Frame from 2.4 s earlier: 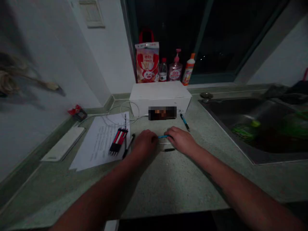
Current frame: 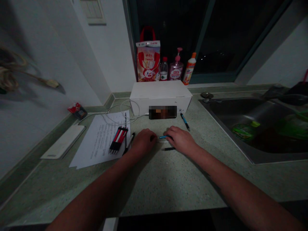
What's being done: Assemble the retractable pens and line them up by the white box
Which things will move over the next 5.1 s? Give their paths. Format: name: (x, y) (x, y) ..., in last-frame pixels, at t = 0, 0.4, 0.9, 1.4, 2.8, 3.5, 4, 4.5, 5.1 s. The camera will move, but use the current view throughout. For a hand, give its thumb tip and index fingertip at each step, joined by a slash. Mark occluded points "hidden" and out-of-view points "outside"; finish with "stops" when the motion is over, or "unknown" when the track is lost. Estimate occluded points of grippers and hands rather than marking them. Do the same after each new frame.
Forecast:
blue retractable pen: (163, 137) (163, 136) (173, 125) (174, 126) hidden (170, 128) (164, 134) stops
thin pen refill: (164, 142) (164, 142) (166, 142) (162, 128) (164, 126) (162, 127) hidden hidden hidden
black pen grip section: (169, 149) (169, 149) (169, 149) (169, 149) (152, 128) (152, 127) (155, 134) (154, 135) (155, 136)
left hand: (155, 138)/(156, 140) (155, 136)/(157, 138) (157, 142)/(159, 143) (153, 131)/(157, 131) (151, 130)/(154, 128) (148, 129)/(152, 127) (154, 134)/(158, 134) (154, 135)/(158, 136) (155, 136)/(159, 137)
right hand: (167, 137)/(165, 138) (166, 138)/(164, 137) (173, 127)/(171, 123) (175, 127)/(170, 125) (176, 131)/(166, 126) (175, 131)/(166, 127) (168, 135)/(163, 135) (167, 135)/(161, 134) (165, 137)/(163, 137)

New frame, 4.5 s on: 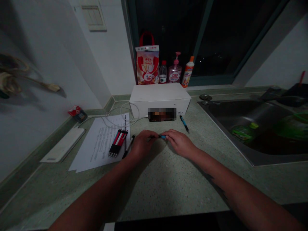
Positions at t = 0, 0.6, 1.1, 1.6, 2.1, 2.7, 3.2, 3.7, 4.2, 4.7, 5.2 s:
blue retractable pen: (162, 137) (163, 137) (164, 135) (164, 136) (164, 136) (164, 136) (162, 137) (168, 135) (168, 136) (168, 136) (189, 118)
black pen grip section: (154, 137) (154, 138) (155, 135) (155, 136) (155, 136) (155, 136) (156, 138) (165, 141) (166, 144) (165, 143) hidden
left hand: (154, 137)/(157, 138) (155, 138)/(159, 139) (155, 137)/(156, 135) (156, 137)/(156, 136) (156, 136)/(157, 137) (155, 137)/(157, 137) (156, 138)/(159, 138) (162, 146)/(164, 147) (165, 149)/(166, 151) (164, 148)/(165, 150) (162, 147)/(166, 140)
right hand: (166, 137)/(160, 136) (164, 139)/(162, 139) (165, 137)/(163, 137) (165, 137)/(163, 137) (165, 138)/(163, 138) (165, 137)/(164, 138) (165, 139)/(165, 143) (171, 127)/(174, 121) (170, 127)/(173, 124) (168, 130)/(169, 120) (192, 120)/(191, 118)

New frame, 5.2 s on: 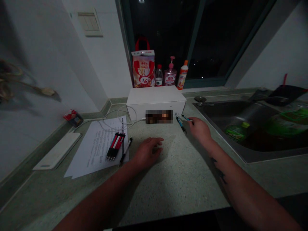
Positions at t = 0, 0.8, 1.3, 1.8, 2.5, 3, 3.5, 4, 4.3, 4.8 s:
white retractable pen: (126, 151) (126, 151) (126, 151) (141, 147) (159, 142) (161, 137) (161, 135) (161, 138) (160, 139) (163, 139)
black pen grip section: (122, 158) (122, 158) (122, 158) hidden hidden (151, 138) (150, 136) (151, 139) stops
left hand: (159, 149)/(163, 141) (159, 150)/(164, 143) (159, 151)/(164, 143) (135, 138)/(134, 138) (156, 146)/(158, 143) (151, 139)/(155, 138) (150, 137)/(154, 137) (152, 139)/(155, 138) stops
right hand: (188, 121)/(187, 119) (187, 128)/(187, 126) (186, 127)/(185, 126) (183, 127)/(184, 126) (159, 144)/(157, 143) (164, 133)/(166, 136) (165, 132)/(165, 133) (164, 136)/(166, 143) (162, 139)/(161, 143) (162, 141)/(160, 141)

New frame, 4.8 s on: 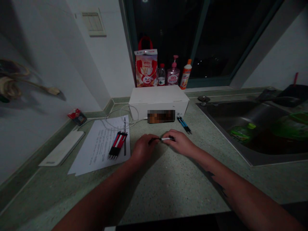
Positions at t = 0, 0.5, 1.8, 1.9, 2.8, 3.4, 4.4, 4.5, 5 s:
white retractable pen: (165, 139) (163, 139) (172, 127) (174, 125) (166, 135) (164, 135) (160, 137) stops
thin pen refill: hidden hidden (162, 130) (162, 126) (172, 153) (172, 153) (172, 153) (172, 153) (165, 141)
black pen grip section: (155, 139) (155, 139) (151, 135) (151, 135) (162, 152) (162, 152) (162, 152) (163, 153) (157, 142)
left hand: (155, 140)/(159, 139) (156, 140)/(158, 139) (150, 137)/(153, 134) (151, 137)/(153, 134) (158, 142)/(162, 140) (155, 142)/(158, 141) (157, 143)/(157, 141) (162, 150)/(161, 147) (158, 144)/(159, 142)
right hand: (163, 140)/(162, 140) (164, 139)/(161, 142) (172, 128)/(168, 127) (174, 127)/(170, 125) (164, 139)/(159, 139) (164, 137)/(163, 135) (166, 134)/(164, 130) (167, 132)/(166, 130) (163, 143)/(162, 143)

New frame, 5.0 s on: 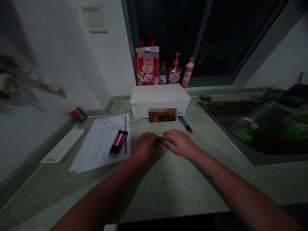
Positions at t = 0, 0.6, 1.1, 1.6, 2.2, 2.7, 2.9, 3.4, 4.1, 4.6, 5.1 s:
thin pen refill: (166, 140) (162, 137) (164, 140) (164, 146) (160, 143) (162, 143) stops
black pen grip section: (158, 141) (153, 138) (154, 140) (154, 143) (151, 139) (153, 141) (160, 136) (161, 136) (165, 137) (165, 136) (163, 147)
left hand: (159, 143)/(160, 141) (153, 139)/(156, 138) (155, 141)/(157, 142) (154, 144)/(156, 145) (153, 139)/(155, 137) (161, 141)/(159, 138) (157, 139)/(158, 137) (156, 138)/(158, 139) (158, 139)/(160, 139) (158, 139)/(160, 139) (151, 138)/(155, 138)
right hand: (164, 142)/(163, 142) (169, 135)/(168, 137) (167, 139)/(166, 141) (169, 144)/(167, 146) (166, 143)/(165, 145) (162, 143)/(159, 142) (165, 136)/(164, 137) (166, 136)/(165, 136) (163, 139)/(161, 135) (164, 138)/(162, 138) (163, 149)/(161, 148)

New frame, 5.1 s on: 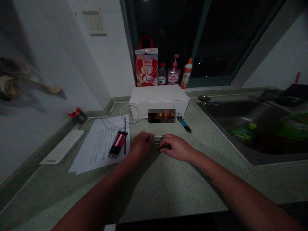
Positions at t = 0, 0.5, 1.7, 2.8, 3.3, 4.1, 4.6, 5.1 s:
black pen grip section: (162, 147) (163, 149) (163, 138) (164, 138) (163, 139) (168, 152) stops
left hand: (150, 138)/(154, 138) (149, 143)/(152, 142) (157, 140)/(158, 140) (157, 138)/(158, 138) (158, 141)/(159, 141) (155, 142)/(158, 143) stops
right hand: (162, 149)/(161, 148) (163, 151)/(162, 149) (164, 139)/(163, 140) (163, 140)/(162, 137) (165, 137)/(165, 143) (169, 144)/(167, 145) (171, 143)/(169, 144) (167, 143)/(166, 142)

